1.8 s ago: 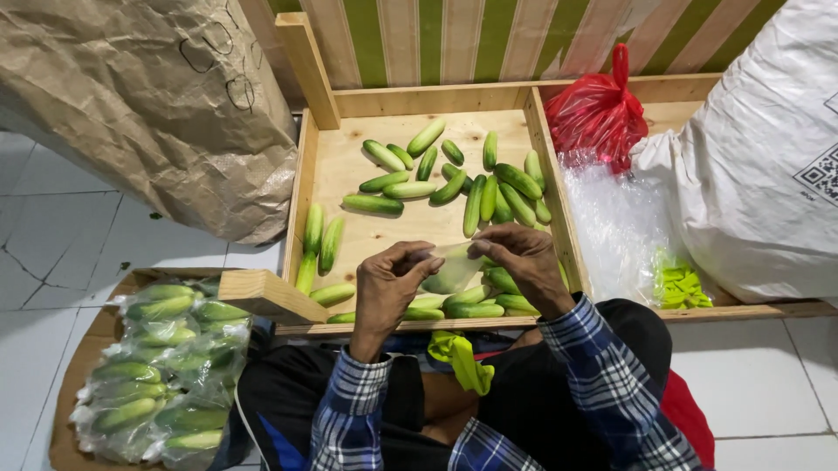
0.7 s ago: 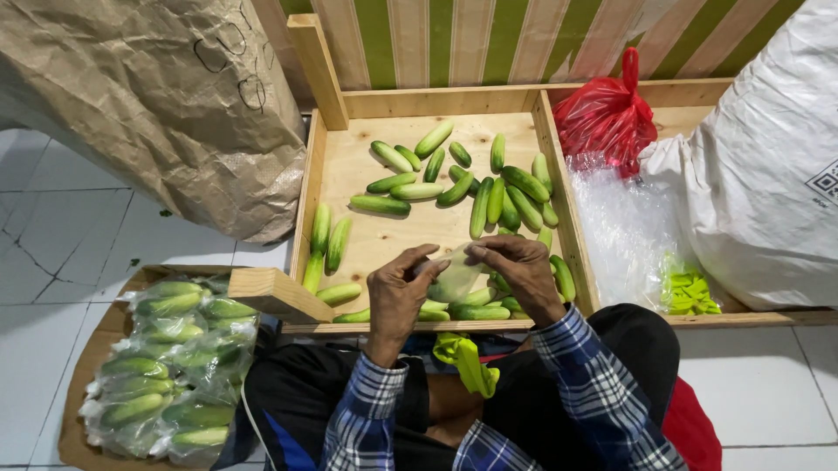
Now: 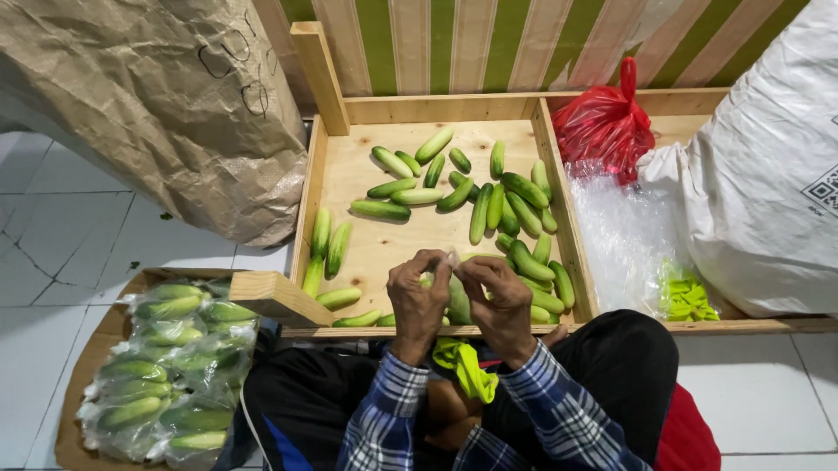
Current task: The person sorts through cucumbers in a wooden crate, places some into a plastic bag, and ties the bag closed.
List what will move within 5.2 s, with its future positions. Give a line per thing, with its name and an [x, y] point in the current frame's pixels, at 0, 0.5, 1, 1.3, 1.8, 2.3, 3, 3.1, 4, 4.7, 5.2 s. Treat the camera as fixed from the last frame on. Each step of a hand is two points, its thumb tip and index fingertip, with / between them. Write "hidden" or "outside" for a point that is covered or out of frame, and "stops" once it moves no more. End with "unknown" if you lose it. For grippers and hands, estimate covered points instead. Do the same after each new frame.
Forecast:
clear plastic bag with cucumbers: [457, 296] [458, 299] [461, 299] [460, 299] [455, 296] [459, 295] [458, 319] [459, 325] [439, 318] stops
left hand: [450, 256]/[449, 264] [461, 266]/[467, 265] [460, 274]/[456, 269] [460, 273]/[457, 269] [455, 273]/[449, 266] [454, 269]/[451, 265] [473, 294]/[475, 268] [474, 301]/[478, 278] [444, 283]/[448, 294] [451, 282]/[453, 290] [454, 286]/[453, 299]
right hand: [460, 271]/[457, 268] [460, 275]/[468, 247] [468, 270]/[474, 266] [467, 272]/[467, 272] [463, 269]/[468, 259] [464, 270]/[462, 268] [465, 303]/[456, 278] [465, 305]/[458, 286] [456, 301]/[449, 263] [474, 268]/[462, 260] [456, 295]/[457, 278]

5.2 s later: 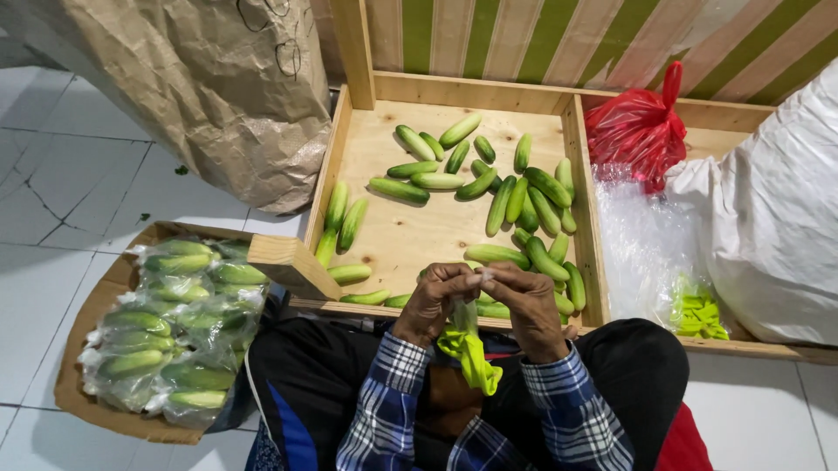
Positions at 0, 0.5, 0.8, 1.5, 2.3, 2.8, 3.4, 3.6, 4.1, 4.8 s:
clear plastic bag with cucumbers: [462, 311] [465, 300] [449, 309] [450, 320] [451, 325] [439, 314] [444, 308] [440, 309] [435, 312] [424, 316]
left hand: [479, 275]/[477, 288] [481, 264]/[482, 273] [479, 276]/[478, 288] [443, 293]/[469, 290] [450, 293]/[447, 294] [419, 291]/[422, 281] [432, 288]/[430, 287] [428, 291]/[427, 288] [424, 296]/[422, 297] [417, 302]/[417, 293]
right hand: [481, 284]/[483, 267] [475, 272]/[478, 260] [478, 272]/[477, 266] [459, 316]/[462, 310] [450, 307]/[447, 301] [437, 286]/[430, 284] [434, 280]/[441, 276] [432, 283]/[433, 277] [429, 295]/[430, 281] [418, 303]/[419, 292]

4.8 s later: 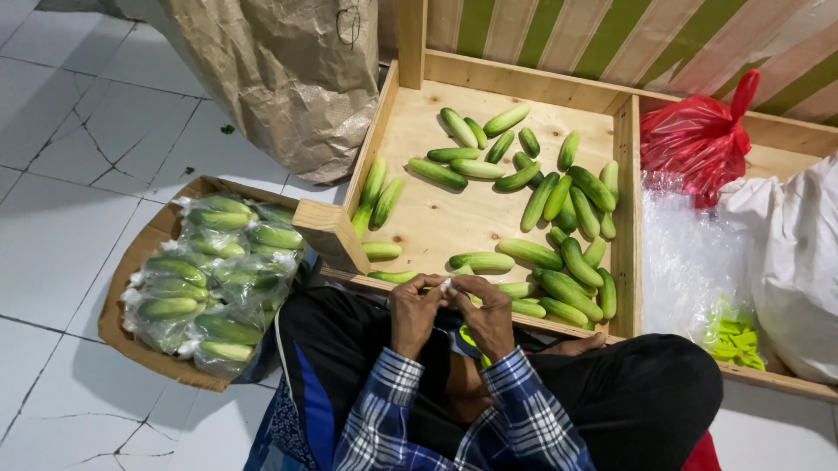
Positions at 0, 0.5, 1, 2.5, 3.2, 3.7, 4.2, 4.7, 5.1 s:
clear plastic bag with cucumbers: [450, 304] [449, 306] [455, 301] [434, 296] [382, 303] [287, 303] [247, 279] [272, 231] [275, 229]
left hand: [445, 288]/[446, 279] [443, 291]/[443, 283] [455, 293]/[448, 281] [415, 289]/[415, 290] [324, 278]/[329, 281] [233, 307]/[233, 295] [232, 281]/[210, 273] [256, 237]/[240, 234] [267, 242]/[249, 239]
right hand: [447, 290]/[449, 278] [449, 292]/[447, 290] [454, 286]/[449, 287] [439, 289]/[443, 268] [417, 311]/[394, 271] [311, 302]/[312, 288] [273, 287]/[279, 255] [289, 250]/[291, 238] [292, 252]/[287, 237]

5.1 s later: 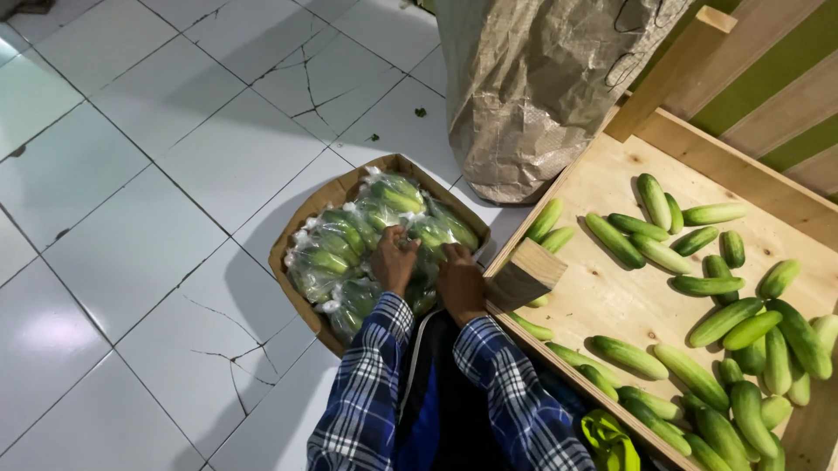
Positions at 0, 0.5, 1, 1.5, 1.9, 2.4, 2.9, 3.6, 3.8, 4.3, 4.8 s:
clear plastic bag with cucumbers: [435, 234] [431, 234] [442, 260] stops
neon yellow-green cloth: [609, 440] [609, 440] [609, 440] [609, 440] [609, 440] [609, 440] [609, 440] [611, 468] [575, 430] outside [726, 463]
curved green cucumber: [750, 419] [750, 419] [750, 419] [750, 419] [750, 419] [750, 419] [736, 394] [704, 346] [727, 359] [714, 353] [745, 389]
left hand: [420, 242]/[404, 232] [414, 242]/[401, 228] [444, 297]/[454, 278] [590, 413]/[605, 397] [727, 414]/[746, 404] [717, 411]/[759, 418] [722, 411]/[767, 408] [707, 359]/[699, 331] [727, 364]/[723, 352] [700, 335]/[712, 346] [724, 352]/[751, 380]
right hand: [440, 263]/[441, 246] [433, 264]/[434, 247] [473, 330]/[479, 326] [608, 377]/[615, 363] [714, 426]/[738, 404] [740, 424]/[738, 424] [781, 429]/[766, 406] [650, 457]/[654, 463] [577, 468]/[602, 453] outside outside

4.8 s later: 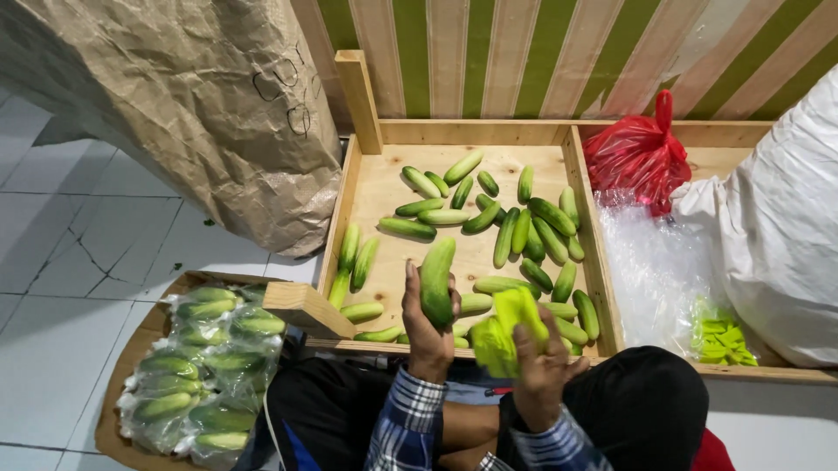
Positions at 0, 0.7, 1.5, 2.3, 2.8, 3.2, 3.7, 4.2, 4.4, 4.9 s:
neon yellow-green cloth: [507, 332] [490, 290] [464, 324] [456, 344] [482, 302] [471, 323] [501, 260] [478, 279] [455, 327] [458, 339]
curved green cucumber: [437, 281] [459, 306] [451, 302] [453, 292] [453, 292] [461, 283] [471, 297] [450, 306] [440, 288] [442, 292]
left hand: [410, 267]/[441, 273] [433, 284]/[461, 275] [429, 292]/[451, 271] [434, 290]/[446, 288] [436, 292]/[446, 260] [430, 288]/[444, 253] [475, 303]/[462, 261] [431, 281]/[448, 278] [417, 280]/[441, 275] [423, 277]/[445, 281]
right hand: [515, 342]/[522, 320] [496, 306]/[494, 279] [484, 333]/[464, 313] [470, 357]/[456, 333] [499, 313]/[481, 290] [482, 326]/[467, 308] [495, 260]/[481, 234] [473, 298]/[480, 268] [466, 344]/[457, 316] [483, 351]/[461, 331]

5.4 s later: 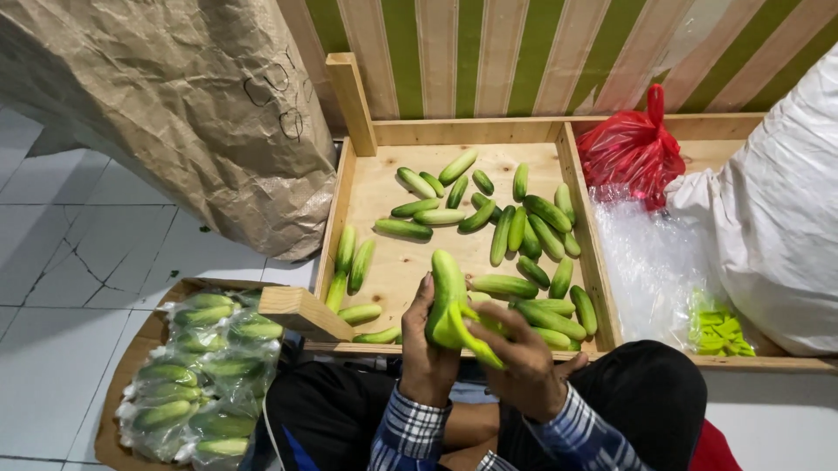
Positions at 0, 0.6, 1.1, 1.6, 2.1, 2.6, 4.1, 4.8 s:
neon yellow-green cloth: [463, 330] [471, 315] [473, 257] [445, 360] [472, 253] [442, 341] [452, 328] [491, 328]
curved green cucumber: [446, 294] [441, 295] [456, 312] [449, 292] [460, 311] [448, 292] [451, 295] [442, 304]
left hand: [428, 276]/[455, 271] [426, 275]/[448, 265] [444, 282]/[452, 278] [436, 273]/[446, 277] [452, 281]/[458, 281] [423, 278]/[439, 263] [428, 287]/[456, 274] [422, 283]/[452, 283]
right hand: [488, 342]/[469, 325] [474, 332]/[471, 308] [481, 271]/[470, 245] [460, 369]/[442, 351] [478, 269]/[472, 244] [468, 352]/[441, 332] [467, 338]/[453, 317] [489, 327]/[490, 317]

